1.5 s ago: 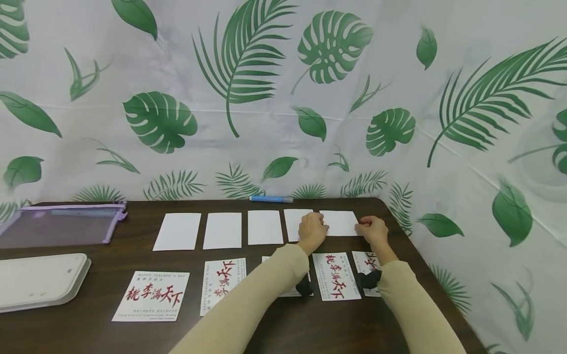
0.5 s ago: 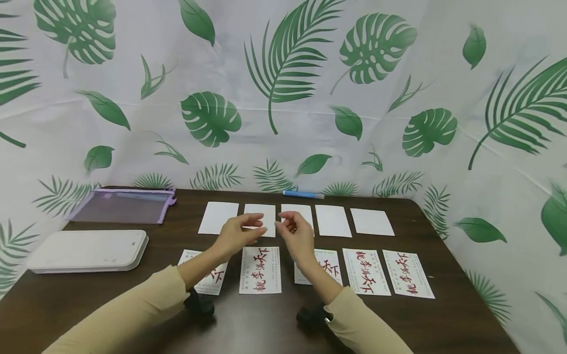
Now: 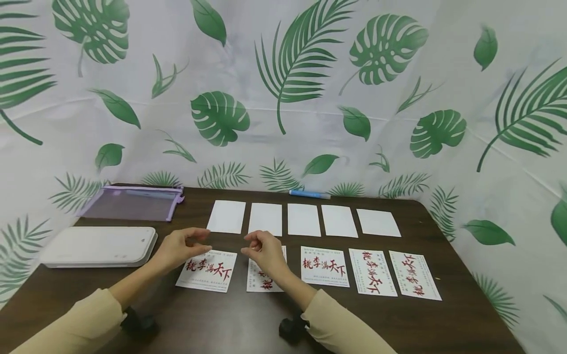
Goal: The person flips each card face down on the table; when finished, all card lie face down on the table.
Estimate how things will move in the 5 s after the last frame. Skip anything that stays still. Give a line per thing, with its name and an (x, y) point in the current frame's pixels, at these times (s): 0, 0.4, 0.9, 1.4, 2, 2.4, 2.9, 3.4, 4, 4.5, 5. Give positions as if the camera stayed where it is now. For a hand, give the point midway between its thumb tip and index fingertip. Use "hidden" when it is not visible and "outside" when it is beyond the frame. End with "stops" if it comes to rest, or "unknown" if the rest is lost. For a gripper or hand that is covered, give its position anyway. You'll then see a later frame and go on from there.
white card with red calligraphy: (207, 269) (207, 269) (207, 269) (209, 266) (238, 232) (253, 217) (251, 221) (226, 236) (211, 254) (210, 258) (207, 259)
left hand: (214, 240) (199, 251) (198, 256) (198, 249) (225, 223) (246, 215) (232, 214) (211, 233) (196, 250) (196, 254) (202, 247)
right hand: (247, 245) (237, 256) (236, 259) (239, 251) (248, 231) (252, 231) (273, 223) (252, 237) (238, 255) (238, 259) (249, 245)

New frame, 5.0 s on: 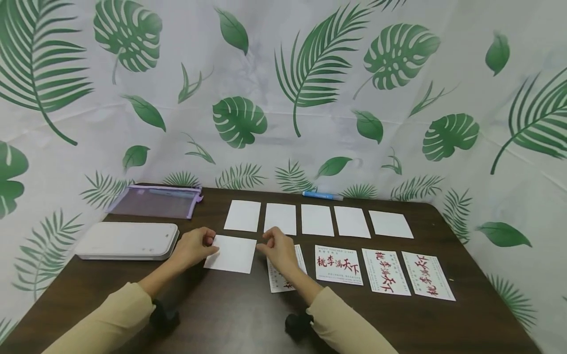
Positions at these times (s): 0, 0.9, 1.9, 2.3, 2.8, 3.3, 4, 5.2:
white card with red calligraphy: (288, 269) (290, 267) (286, 259) (288, 242) (285, 216) (287, 230) (281, 255) (280, 261)
left hand: (222, 243) (272, 256) (276, 241) (273, 225) (283, 213) (272, 228) (268, 253) (282, 248)
right hand: (266, 242) (300, 248) (303, 241) (299, 230) (291, 231) (306, 229) (300, 255) (314, 244)

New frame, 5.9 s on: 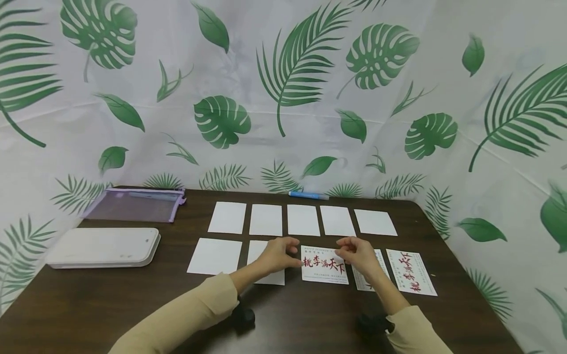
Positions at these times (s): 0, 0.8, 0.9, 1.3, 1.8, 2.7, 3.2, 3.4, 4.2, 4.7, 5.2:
white card with red calligraphy: (324, 265) (324, 265) (326, 265) (327, 266) (327, 265) (325, 261) (314, 233) (315, 228) (312, 224) (315, 240) (316, 257)
left hand: (304, 253) (307, 255) (307, 256) (307, 257) (307, 257) (307, 248) (300, 224) (302, 222) (294, 221) (297, 241) (298, 256)
right hand: (340, 247) (343, 251) (343, 252) (343, 253) (343, 253) (344, 245) (321, 235) (309, 240) (335, 225) (338, 239) (336, 257)

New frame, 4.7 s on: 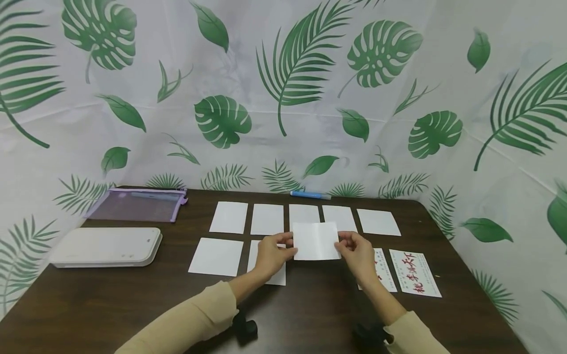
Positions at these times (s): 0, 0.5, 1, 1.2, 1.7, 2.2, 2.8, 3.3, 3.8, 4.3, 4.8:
white card with red calligraphy: (316, 241) (317, 258) stops
white card with red calligraphy: (377, 269) (377, 269) (377, 269) (377, 269) (377, 269) (377, 269) (377, 269) (376, 268) (376, 267) (377, 261) (360, 248)
left hand: (298, 242) (299, 256) (297, 264) (297, 265) (324, 249) (346, 254) (355, 255) (356, 258) (356, 258) (357, 249) (344, 233)
right hand: (340, 239) (338, 258) (337, 260) (336, 260) (360, 245) (384, 252) (385, 253) (384, 255) (386, 251) (388, 243) (376, 236)

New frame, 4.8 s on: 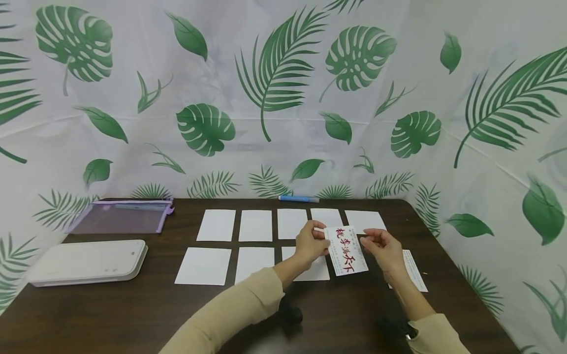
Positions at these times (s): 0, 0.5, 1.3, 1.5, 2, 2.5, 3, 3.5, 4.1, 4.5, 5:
white card with red calligraphy: (346, 250) (331, 228) (341, 238) (344, 245) (353, 261) stops
left hand: (331, 235) (331, 224) (327, 239) (331, 248) (339, 264) (340, 270) (349, 255) (374, 254) (383, 252) (384, 254) (385, 257)
right hand: (363, 236) (337, 245) (360, 235) (363, 243) (369, 258) (369, 262) (385, 248) (412, 251) stops

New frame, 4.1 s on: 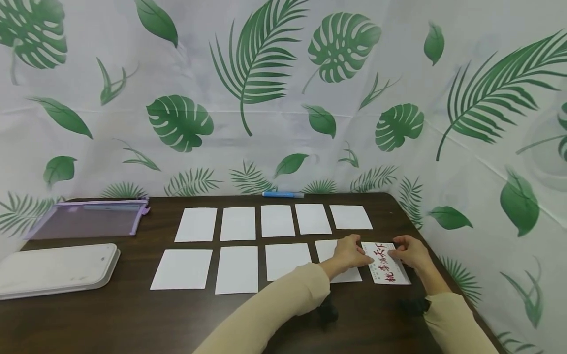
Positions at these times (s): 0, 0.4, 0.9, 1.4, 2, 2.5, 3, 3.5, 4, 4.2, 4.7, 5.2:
white card with red calligraphy: (385, 263) (385, 263) (387, 264) (388, 264) (385, 257) (368, 248) (354, 237) (346, 222) (353, 223) (353, 226) (367, 243) (379, 257)
left hand: (368, 248) (369, 250) (370, 252) (370, 253) (366, 242) (351, 230) (340, 218) (347, 213) (335, 217) (338, 225) (351, 243) (365, 259)
right hand: (397, 248) (396, 249) (396, 248) (400, 245) (395, 236) (382, 229) (365, 230) (354, 236) (373, 228) (374, 229) (384, 240) (394, 255)

